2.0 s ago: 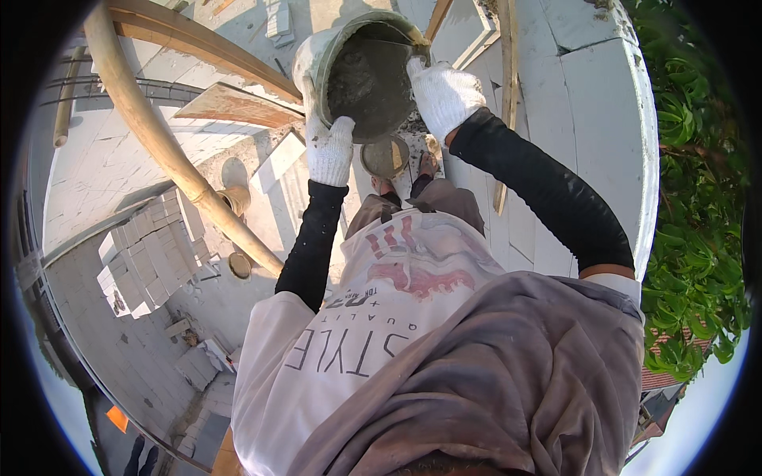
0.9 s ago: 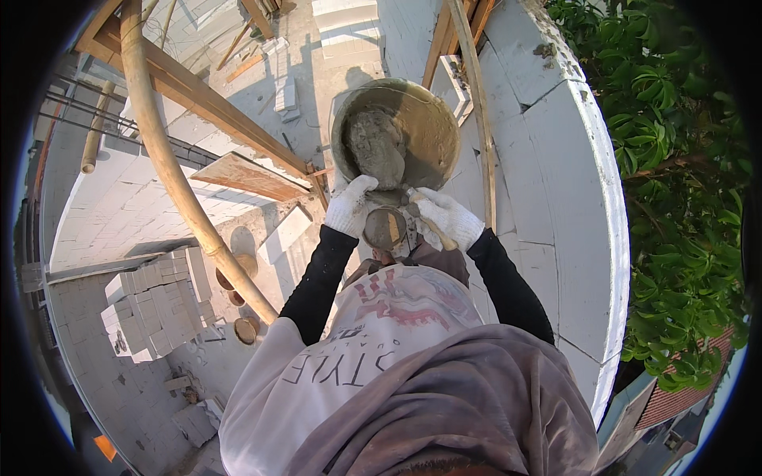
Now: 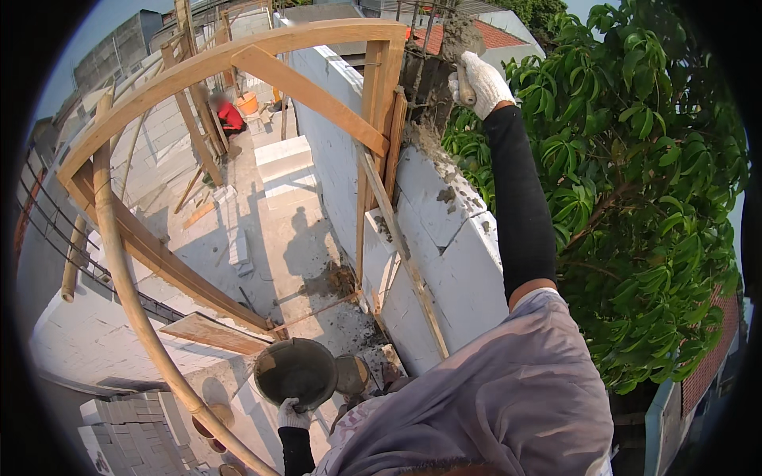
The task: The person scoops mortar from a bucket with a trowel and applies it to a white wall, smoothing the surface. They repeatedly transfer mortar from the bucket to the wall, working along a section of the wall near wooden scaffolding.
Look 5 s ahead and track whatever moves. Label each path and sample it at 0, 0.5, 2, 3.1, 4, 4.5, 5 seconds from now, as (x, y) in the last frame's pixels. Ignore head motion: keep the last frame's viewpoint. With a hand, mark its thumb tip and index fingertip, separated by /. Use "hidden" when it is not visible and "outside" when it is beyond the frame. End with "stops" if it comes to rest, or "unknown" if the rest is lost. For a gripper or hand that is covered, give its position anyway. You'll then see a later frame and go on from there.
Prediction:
steel trowel with wooden handle: (461, 50) (449, 34) (288, 308) (308, 330) (450, 98) (412, 339) (394, 352)
pale green-grey mortar bucket: (295, 374) (306, 385) (281, 326) (298, 316) (289, 391) (310, 357) hidden
left hand: (295, 400)/(294, 400) (310, 412)/(310, 410) (278, 368)/(254, 345) (289, 359)/(292, 348) (294, 413)/(294, 410) (307, 365)/(309, 367) (332, 379)/(323, 379)
right hand: (469, 57)/(461, 67) (466, 33)/(468, 46) (333, 334)/(324, 320) (353, 356)/(339, 346) (425, 146)/(446, 134) (419, 379)/(423, 367) (395, 379)/(401, 378)

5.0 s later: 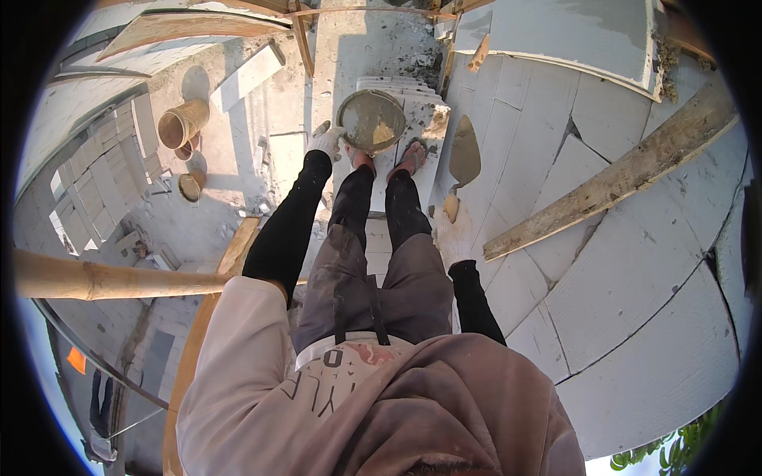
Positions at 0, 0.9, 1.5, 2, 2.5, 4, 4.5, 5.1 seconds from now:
steel trowel with wooden handle: (463, 161) (422, 145) (433, 92) (356, 38) (327, 85) (410, 282) (462, 340) hidden
orange mortar-coated bucket: (370, 120) (371, 124) (374, 182) (379, 259) (388, 280) (389, 249) (387, 223) (384, 211)
left hand: (340, 130)/(327, 120) (374, 99)/(375, 93) (338, 176)/(325, 160) (324, 281)/(316, 267) (344, 298)/(318, 251) (365, 291)/(329, 240) (357, 273)/(350, 235) (345, 265)/(325, 206)
right hand: (437, 208)/(445, 206) (392, 142)/(396, 149) (408, 151)/(435, 141) (389, 172)/(433, 121) (410, 217)/(452, 159) (433, 315)/(455, 292) (500, 382)/(521, 355) unknown

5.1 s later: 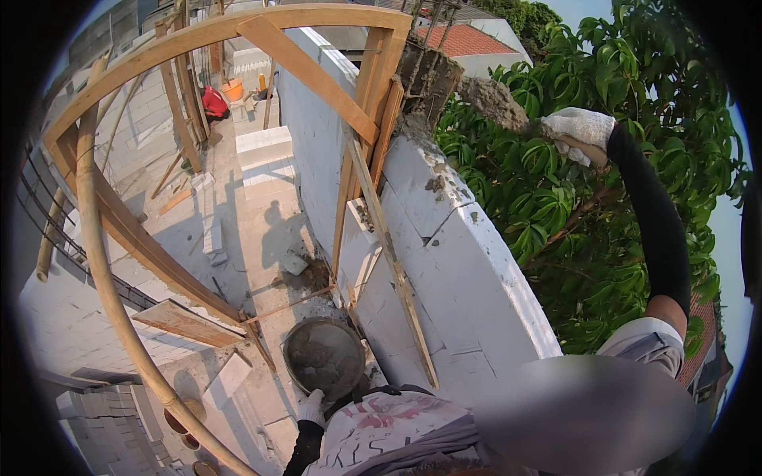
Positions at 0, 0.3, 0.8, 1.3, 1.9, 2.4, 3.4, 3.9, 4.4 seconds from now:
steel trowel with wooden handle: (506, 109) (476, 36) (469, 27) (348, 273) (350, 355) (355, 376) (343, 364) (395, 324) (520, 96)
orange mortar-coated bucket: (324, 358) (314, 366) (317, 362) (325, 357) (337, 371) (336, 364) (325, 363) (329, 357) (322, 358)
left hand: (322, 394)/(303, 374) (316, 401)/(297, 385) (321, 397)/(303, 382) (325, 394)/(307, 379) (343, 406)/(315, 396) (343, 402)/(317, 391) (329, 400)/(316, 391) (327, 395)/(307, 374) (318, 390)/(299, 372)
right hand: (546, 123)/(554, 140) (491, 45)/(512, 55) (486, 36)/(498, 35) (398, 281)/(399, 267) (377, 343)/(374, 341) (377, 381)/(375, 369) (379, 377)/(383, 365) (442, 345)/(448, 334) (546, 108)/(553, 123)

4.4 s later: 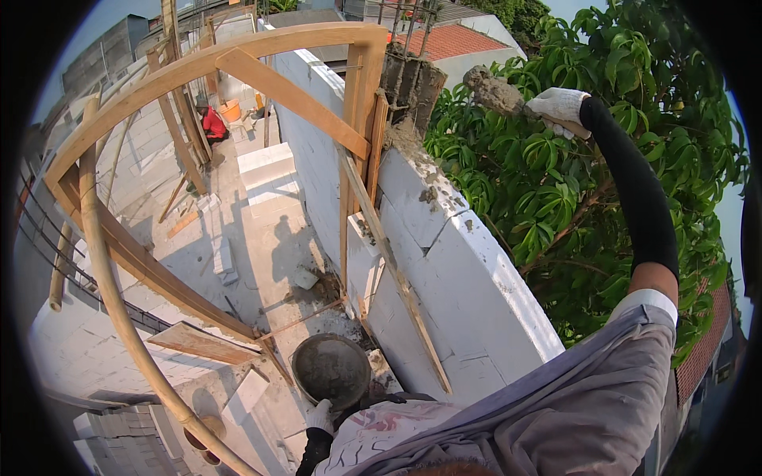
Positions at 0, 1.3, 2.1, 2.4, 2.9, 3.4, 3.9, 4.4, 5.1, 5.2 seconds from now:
steel trowel with wooden handle: (502, 96) (434, 52) (316, 315) (317, 360) (334, 346) (357, 384) (361, 390) (338, 381) (466, 146) (483, 95)
orange mortar-coated bucket: (331, 371) (324, 376) (322, 372) (330, 380) (338, 382) (332, 389) (330, 383) (324, 383) (321, 366) (322, 368)
left hand: (328, 403)/(309, 387) (329, 410)/(307, 395) (332, 406)/(313, 395) (344, 414)/(316, 405) (351, 413)/(318, 407) (352, 416)/(320, 409) (345, 411)/(320, 409) (336, 415)/(316, 407) (323, 399)/(304, 384) (325, 398)/(305, 383)
right hand: (530, 105)/(539, 120) (454, 65)/(457, 61) (364, 301)/(354, 292) (334, 352)/(329, 349) (363, 341)/(359, 336) (379, 382)/(372, 371) (378, 396)/(371, 383) (378, 384)/(374, 371) (514, 156)/(517, 167) (526, 101)/(528, 110)

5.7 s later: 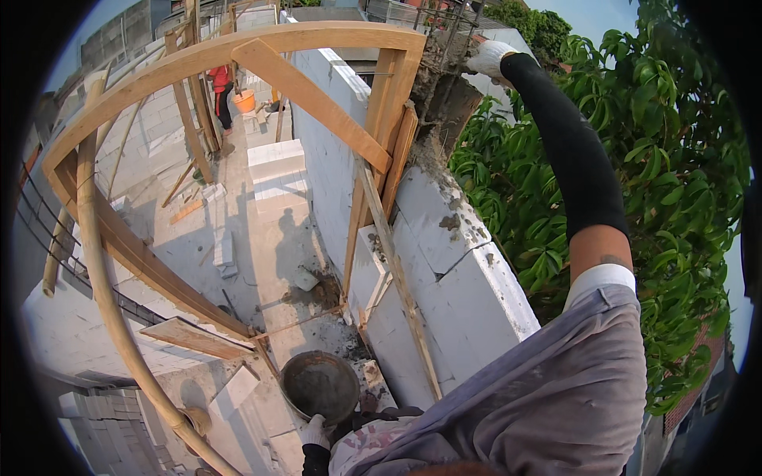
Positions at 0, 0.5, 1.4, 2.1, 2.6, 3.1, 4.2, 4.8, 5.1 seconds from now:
steel trowel with wooden handle: (460, 50) (538, 67) (375, 388) (368, 406) (358, 412) (340, 399) (455, 48) (554, 22) (315, 275)
orange mortar-coated bucket: (319, 388) (323, 384) (344, 403) (339, 407) (335, 401) (333, 402) (312, 389) (324, 373) (329, 372)
left hand: (323, 418)/(300, 402) (324, 415)/(310, 404) (357, 436)/(320, 419) (354, 437)/(314, 422) (349, 433)/(317, 424) (335, 434)/(324, 425) (315, 414)/(311, 409) (325, 399)/(312, 390) (330, 399)/(313, 389)
right hand: (472, 63)/(489, 71) (521, 87)/(528, 61) (397, 381)/(390, 374) (385, 405)/(379, 395) (378, 413)/(375, 402) (376, 406)/(374, 392) (467, 61)/(485, 67) (555, 63)/(566, 56) (382, 288)/(374, 273)

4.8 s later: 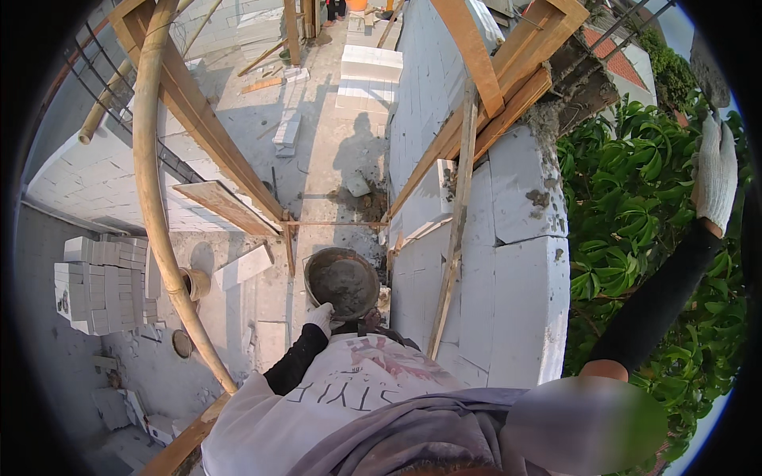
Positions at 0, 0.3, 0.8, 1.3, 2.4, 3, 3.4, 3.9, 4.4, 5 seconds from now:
steel trowel with wooden handle: hidden (384, 184) (370, 286) (357, 287) (363, 321) (350, 294) (471, 246) (652, 109) (611, 41) (605, 50)
orange mortar-coated bucket: (342, 283) (348, 285) (351, 306) (350, 302) (352, 301) (338, 291) (312, 272) (267, 315) (280, 335) (269, 317)
left hand: (332, 310)/(322, 295) (337, 312)/(324, 295) (344, 339)/(317, 315) (347, 339)/(319, 317) (337, 334)/(325, 323) (317, 318)/(312, 301) (297, 294)/(288, 274) (286, 306)/(273, 293) (292, 306)/(278, 295) (279, 303)/(266, 291)
right hand: (699, 112)/(706, 113) (447, 227)/(446, 208) (389, 279)/(387, 273) (399, 285)/(396, 279) (386, 332)/(382, 318) (380, 328)/(385, 314) (498, 315)/(510, 311) (665, 138)/(666, 150) (622, 63)/(631, 55) (612, 76)/(616, 75)

